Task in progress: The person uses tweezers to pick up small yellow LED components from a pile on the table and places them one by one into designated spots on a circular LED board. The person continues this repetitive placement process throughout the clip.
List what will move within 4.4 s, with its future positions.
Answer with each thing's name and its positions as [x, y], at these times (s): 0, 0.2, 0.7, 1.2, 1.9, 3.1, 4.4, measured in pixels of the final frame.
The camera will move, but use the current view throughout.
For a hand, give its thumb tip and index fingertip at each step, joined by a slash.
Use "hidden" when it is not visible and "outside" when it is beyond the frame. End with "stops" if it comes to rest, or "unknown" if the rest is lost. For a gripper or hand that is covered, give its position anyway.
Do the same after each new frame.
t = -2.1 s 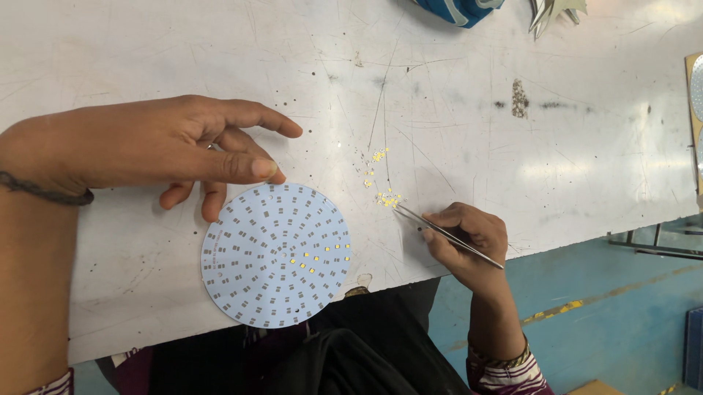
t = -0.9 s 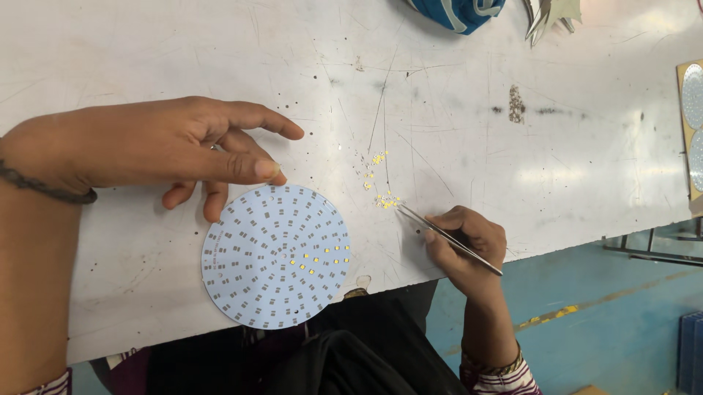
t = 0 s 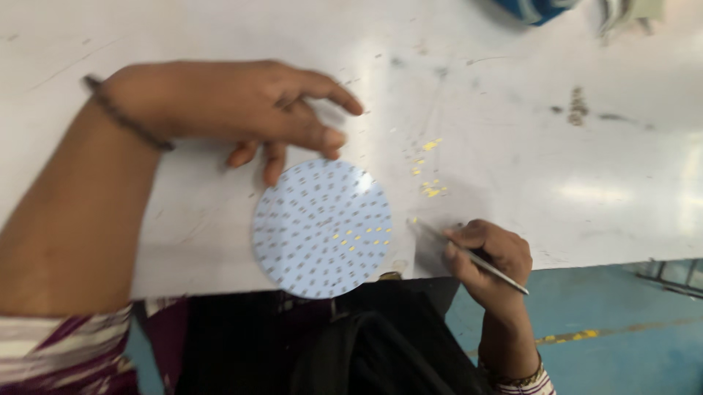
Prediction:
metal tweezers: [472, 257] [440, 274] [441, 266] [491, 233] [495, 231] [476, 241] [432, 288]
right hand: [443, 243]/[451, 239] [411, 268]/[421, 264] [415, 260]/[424, 248] [468, 222]/[474, 215] [473, 217]/[475, 211] [455, 221]/[460, 216] [406, 271]/[418, 269]

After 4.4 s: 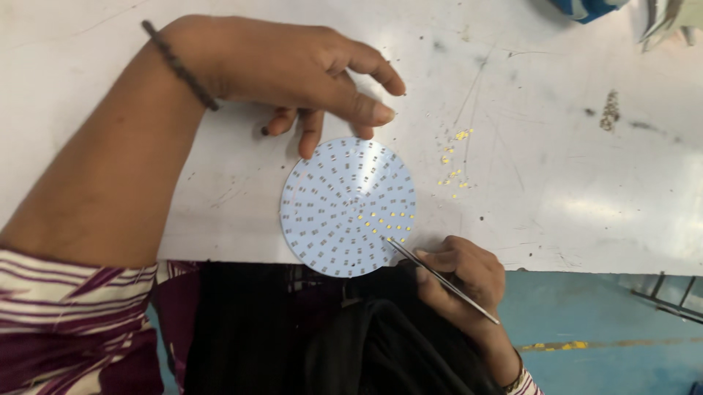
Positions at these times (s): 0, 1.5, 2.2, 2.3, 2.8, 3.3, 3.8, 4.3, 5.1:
metal tweezers: [445, 282] [464, 265] [478, 257] [458, 276] [444, 276] [495, 236] [479, 238] [480, 225] [447, 284]
left hand: [374, 124]/[383, 83] [383, 120]/[389, 83] [375, 122]/[391, 87] [376, 122]/[384, 84] [382, 116]/[387, 80] [389, 121]/[384, 83] [391, 123]/[381, 83] [391, 125]/[381, 85] [380, 111]/[389, 76]
right hand: [420, 263]/[432, 262] [437, 242]/[448, 241] [452, 239]/[460, 236] [436, 256]/[447, 255] [417, 262]/[431, 258] [472, 222]/[475, 220] [455, 224]/[461, 218] [459, 211]/[465, 204] [423, 269]/[435, 266]

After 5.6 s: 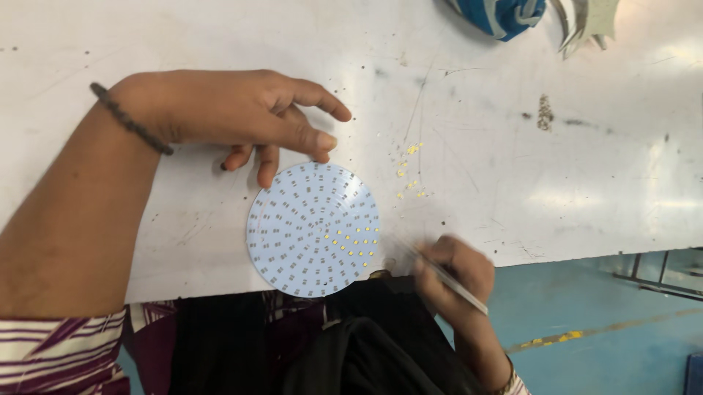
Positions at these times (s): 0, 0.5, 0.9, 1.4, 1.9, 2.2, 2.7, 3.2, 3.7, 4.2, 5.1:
metal tweezers: [445, 278] [439, 240] [440, 241] [403, 295] [387, 303] [380, 307] [454, 243] [448, 240] [450, 239] [409, 299] [467, 230]
left hand: [334, 151]/[343, 111] [336, 149]/[339, 111] [337, 148]/[340, 111] [326, 142]/[335, 107] [329, 140]/[334, 102] [320, 143]/[342, 103] [343, 140]/[340, 104] [341, 138]/[340, 107] [343, 136]/[344, 104] [327, 136]/[339, 100] [339, 126]/[343, 99]
right hand: [415, 258]/[425, 259] [418, 225]/[424, 220] [418, 227]/[426, 220] [382, 276]/[394, 274] [368, 280]/[382, 282] [363, 284]/[375, 280] [438, 226]/[442, 223] [431, 220]/[438, 218] [436, 222]/[439, 217] [387, 280]/[400, 277] [450, 217]/[452, 213]

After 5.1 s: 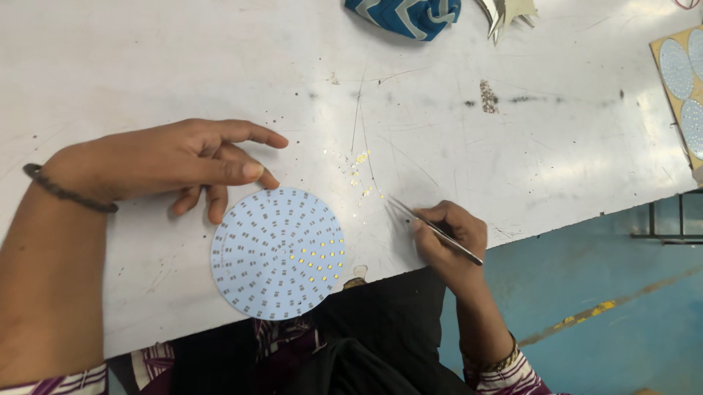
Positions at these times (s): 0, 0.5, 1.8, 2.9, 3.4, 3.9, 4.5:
metal tweezers: [436, 230] [428, 233] [385, 312] [427, 214] [418, 216] [419, 214] [347, 309]
left hand: [270, 167]/[283, 138] [268, 171]/[284, 140] [260, 170]/[274, 132] [259, 163]/[270, 131] [261, 164]/[268, 132] [265, 163]/[276, 126] [253, 166]/[270, 127]
right hand: [416, 222]/[419, 217] [411, 222]/[415, 216] [361, 297]/[375, 295] [408, 204]/[408, 200] [398, 207]/[400, 200] [400, 206]/[401, 198] [323, 291]/[337, 284]

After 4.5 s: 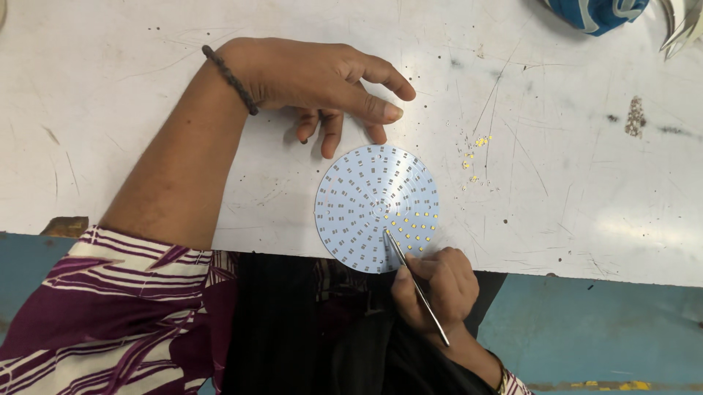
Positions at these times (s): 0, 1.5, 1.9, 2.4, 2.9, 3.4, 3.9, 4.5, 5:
metal tweezers: [418, 289] [500, 231] [498, 232] [550, 222] [435, 285] [425, 281] [504, 236] [505, 236] [509, 243]
left hand: [397, 120]/[406, 89] [404, 114]/[403, 90] [403, 115]/[403, 89] [399, 107]/[400, 84] [400, 104]/[407, 75] [391, 107]/[404, 78] [404, 106]/[408, 80] [407, 106]/[406, 81] [410, 110]/[414, 81]
right hand: [401, 264]/[415, 262] [486, 211]/[492, 211] [483, 213]/[489, 212] [567, 230]/[555, 239] [419, 264]/[431, 263] [410, 261]/[423, 257] [488, 217]/[494, 216] [488, 213]/[493, 211] [494, 220]/[498, 216]

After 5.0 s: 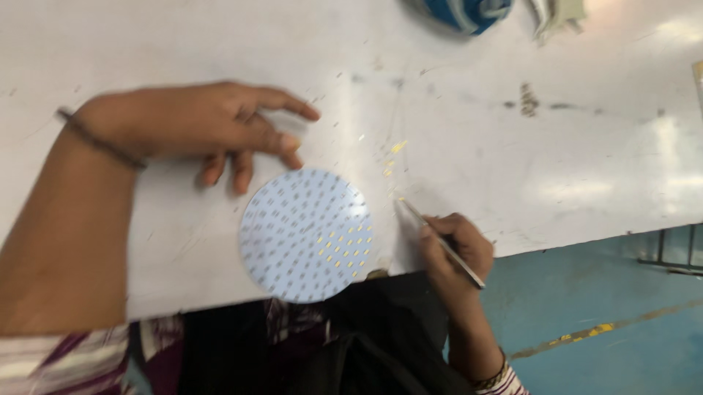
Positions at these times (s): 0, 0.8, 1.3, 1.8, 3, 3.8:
metal tweezers: [444, 244] [390, 314] [443, 243] [437, 238] [400, 320] [441, 277]
left hand: [309, 145]/[317, 109] [301, 140]/[306, 101] [301, 138]/[316, 102] [299, 137]/[314, 105] [298, 139]/[310, 104] [286, 131]/[303, 95]
right hand: [426, 225]/[429, 220] [367, 295]/[378, 288] [425, 224]/[429, 221] [419, 221]/[425, 218] [376, 301]/[386, 296] [419, 260]/[419, 260]

